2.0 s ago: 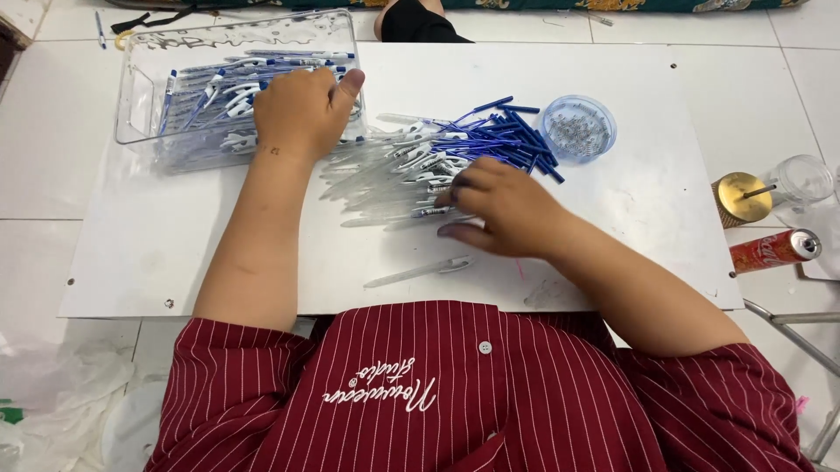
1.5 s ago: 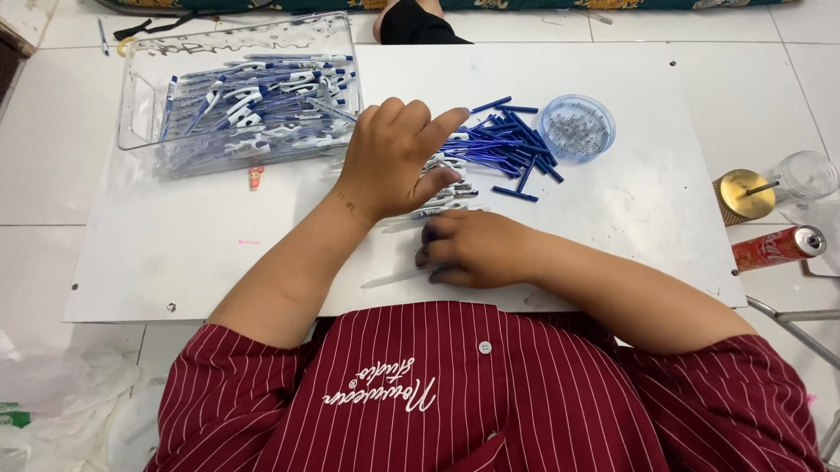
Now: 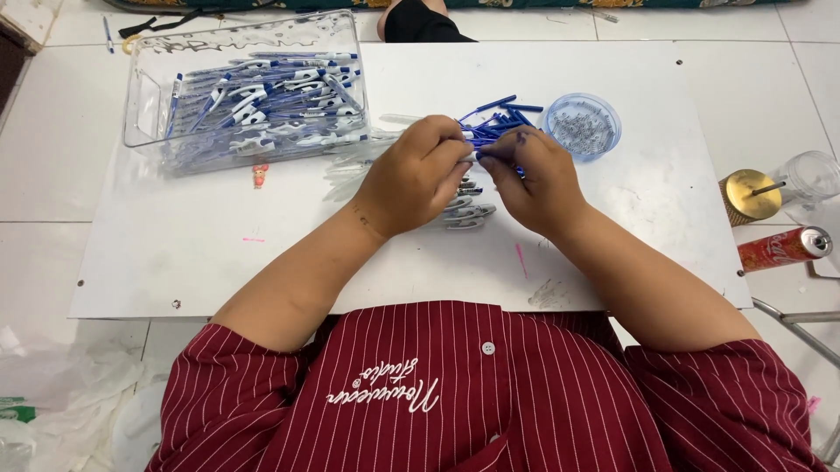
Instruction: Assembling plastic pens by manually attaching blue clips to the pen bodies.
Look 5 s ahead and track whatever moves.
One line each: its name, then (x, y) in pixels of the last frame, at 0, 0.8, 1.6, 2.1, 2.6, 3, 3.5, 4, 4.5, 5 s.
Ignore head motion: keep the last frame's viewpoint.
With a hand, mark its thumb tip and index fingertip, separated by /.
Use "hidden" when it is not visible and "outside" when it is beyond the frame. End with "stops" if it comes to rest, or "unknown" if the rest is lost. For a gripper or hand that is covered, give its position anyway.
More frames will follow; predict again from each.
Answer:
clear pen with white clip: (427, 152) (430, 132) (423, 135) (386, 109) (437, 144) (437, 134) (427, 139) hidden hidden hidden
blue ink refill: hidden hidden (483, 138) (494, 105) hidden hidden hidden hidden hidden hidden
clear pen with white clip: hidden hidden hidden hidden hidden hidden hidden hidden (300, 107) (385, 104)
left hand: (466, 159)/(464, 153) (442, 141)/(471, 126) (446, 139)/(473, 135) (409, 109)/(432, 106) (471, 146)/(478, 159) (484, 171)/(483, 180) (466, 153)/(475, 156) (368, 70)/(348, 52) (349, 80)/(319, 139) (409, 99)/(410, 92)
right hand: (486, 153)/(487, 152) (525, 108)/(515, 140) (487, 151)/(487, 138) (530, 106)/(528, 104) (505, 104)/(484, 151) (490, 125)/(479, 183) (517, 97)/(506, 132) (562, 103)/(568, 103) (542, 104)/(554, 112) (504, 128)/(504, 103)

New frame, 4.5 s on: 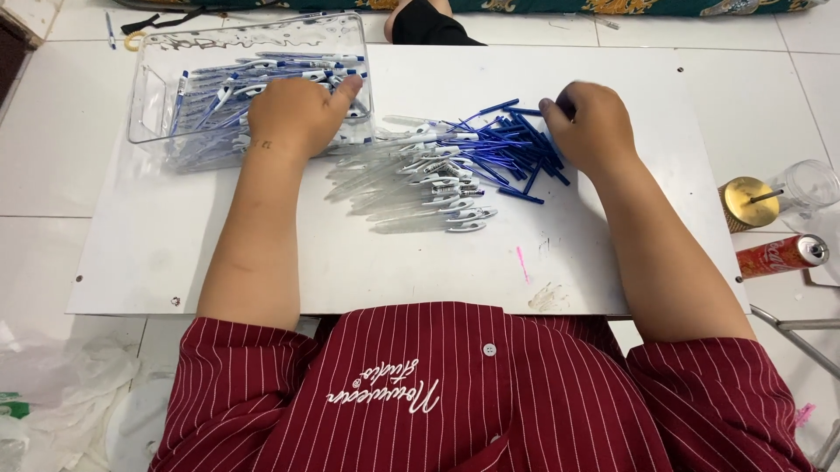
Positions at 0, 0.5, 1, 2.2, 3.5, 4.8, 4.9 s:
clear pen with white clip: (304, 102) (391, 101) (427, 141) (443, 142) (437, 135) (435, 108) (444, 94)
left hand: (355, 76)/(323, 135) (416, 96)/(417, 90) (478, 157)/(460, 132) (475, 153)/(491, 143) (485, 164)/(487, 174) (480, 159)/(475, 170) (486, 157)/(481, 160)
right hand: (548, 106)/(560, 114) (510, 128)/(511, 103) (491, 152)/(491, 154) (501, 145)/(509, 158) (503, 122)/(481, 176) (492, 146)/(465, 169) (491, 150)/(477, 172)

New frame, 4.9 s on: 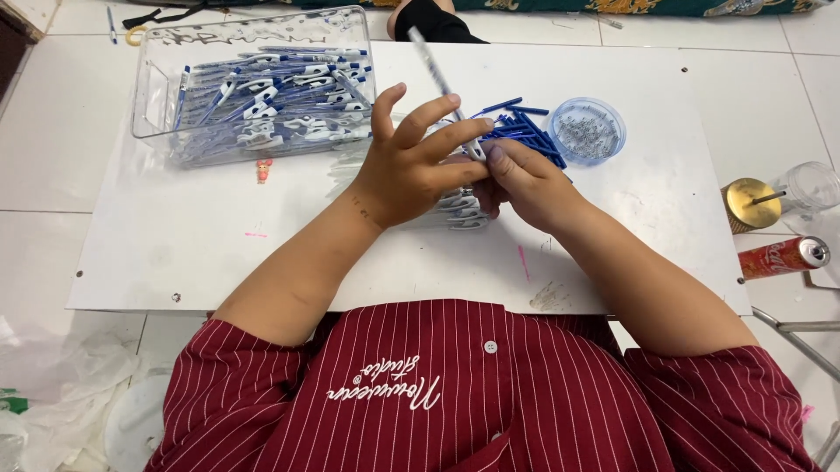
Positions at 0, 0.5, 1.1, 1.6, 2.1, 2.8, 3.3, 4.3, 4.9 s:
clear pen with white clip: (446, 94) (485, 79) (447, 118) (433, 111) (372, 63) (380, 72) (450, 121) (408, 134) (428, 143)
blue ink refill: hidden hidden hidden hidden (505, 85) (497, 129) hidden hidden hidden
left hand: (488, 157)/(484, 160) (480, 152)/(479, 165) (440, 114)/(421, 55) (418, 100)/(393, 45) (335, 63)/(308, 39) (350, 68)/(322, 41) (448, 126)/(432, 105) (402, 147)/(417, 131) (449, 142)/(444, 144)
right hand: (494, 150)/(479, 172) (491, 158)/(468, 162) (475, 171)/(463, 166) (474, 175)/(464, 159) (544, 105)/(529, 96) (524, 138)/(509, 120) (511, 126)/(490, 145) (506, 156)/(501, 147) (504, 142)/(502, 133)

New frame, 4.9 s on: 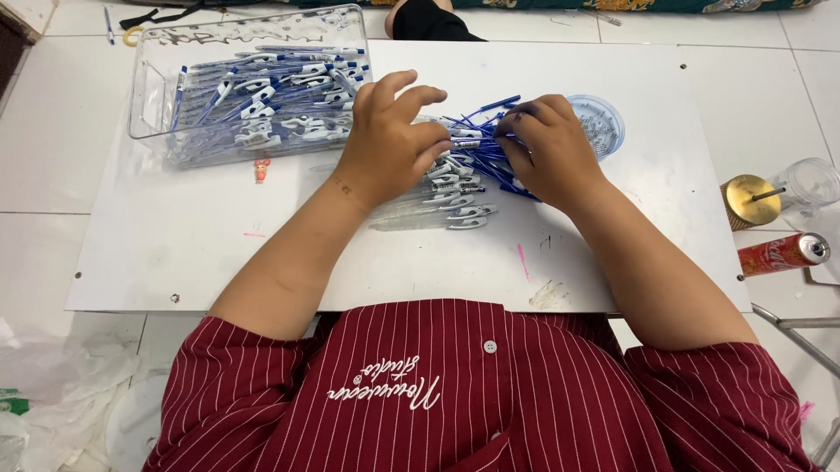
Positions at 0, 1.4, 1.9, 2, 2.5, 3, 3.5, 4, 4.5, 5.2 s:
clear pen with white clip: hidden hidden hidden hidden (310, 99) (358, 85) (433, 150) (430, 154) (404, 123) (406, 126)
left hand: (448, 141)/(443, 142) (353, 73)/(325, 132) (359, 81)/(324, 143) (362, 82)/(332, 137) (364, 78)/(328, 123) (381, 94)/(401, 69) (478, 172)/(493, 139) (475, 173)/(484, 152) (426, 118)/(457, 109) (434, 121)/(453, 113)
right hand: (503, 140)/(500, 132) (581, 119)/(594, 114) (547, 117)/(558, 123) (547, 116)/(555, 119) (541, 111)/(554, 108) (540, 110)/(558, 86) (497, 156)/(488, 155) (484, 161)/(487, 166) (554, 91)/(553, 88) (528, 111)/(531, 112)

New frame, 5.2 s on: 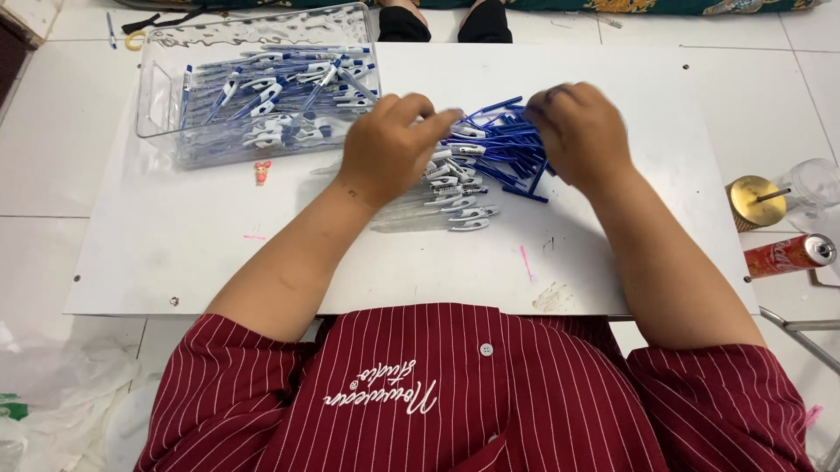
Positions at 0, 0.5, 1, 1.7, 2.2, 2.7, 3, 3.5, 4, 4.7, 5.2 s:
clear pen with white clip: (409, 123) (439, 132) (439, 127) (399, 106) hidden hidden hidden hidden hidden hidden hidden
clear pen with white clip: hidden hidden hidden hidden (318, 96) (385, 77) (452, 134) (448, 141) (451, 139) (423, 132) (416, 121)
left hand: (437, 118)/(456, 110) (463, 135)/(486, 132) (486, 162)/(490, 168) (418, 102)/(425, 91) (365, 78)/(328, 138) (407, 71)/(408, 75) (451, 145)/(509, 128) (473, 159)/(498, 131) (462, 147)/(502, 126) (437, 140)/(474, 119) (430, 127)/(469, 102)
right hand: (532, 108)/(535, 110) (511, 123)/(488, 125) (511, 122)/(482, 166) (576, 82)/(581, 84) (539, 110)/(551, 116) (524, 111)/(529, 106) (517, 127)/(512, 110) (511, 137)/(509, 144) (528, 114)/(521, 140) (529, 112)/(538, 110) (553, 114)/(546, 107)

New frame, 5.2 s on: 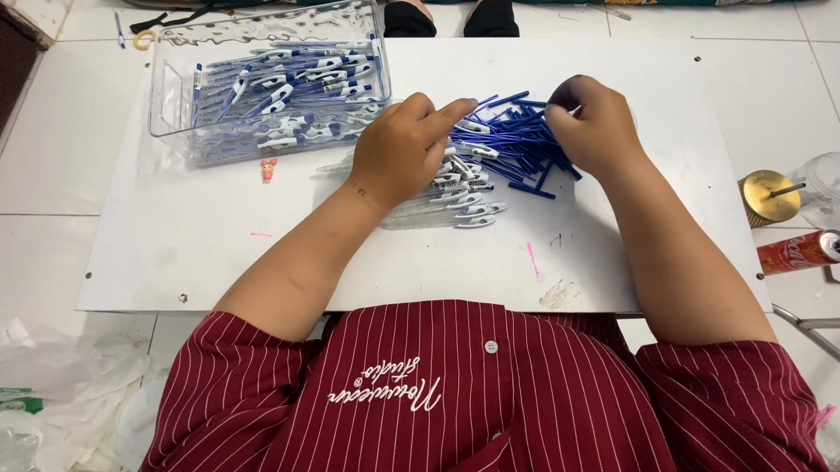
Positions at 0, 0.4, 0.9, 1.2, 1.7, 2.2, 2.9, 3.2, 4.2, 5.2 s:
clear pen with white clip: (420, 121) (433, 134) (418, 113) (436, 124) (447, 134) (445, 125) (431, 109) (426, 134) hidden hidden
clear pen with white clip: hidden hidden hidden hidden hidden hidden hidden hidden (323, 95) (435, 143)
left hand: (434, 126)/(473, 101) (449, 138)/(487, 122) (429, 124)/(466, 100) (461, 134)/(487, 106) (476, 142)/(482, 151) (479, 142)/(492, 150) (468, 125)/(477, 140) (445, 127)/(473, 122) (374, 73)/(336, 134) (477, 136)/(440, 139)
right hand: (558, 113)/(552, 105) (516, 127)/(518, 104) (558, 92)/(550, 96) (513, 127)/(517, 99) (506, 123)/(483, 162) (508, 118)/(486, 164) (501, 131)/(496, 161) (578, 77)/(591, 90) (573, 88)/(592, 105) (486, 152)/(490, 151)

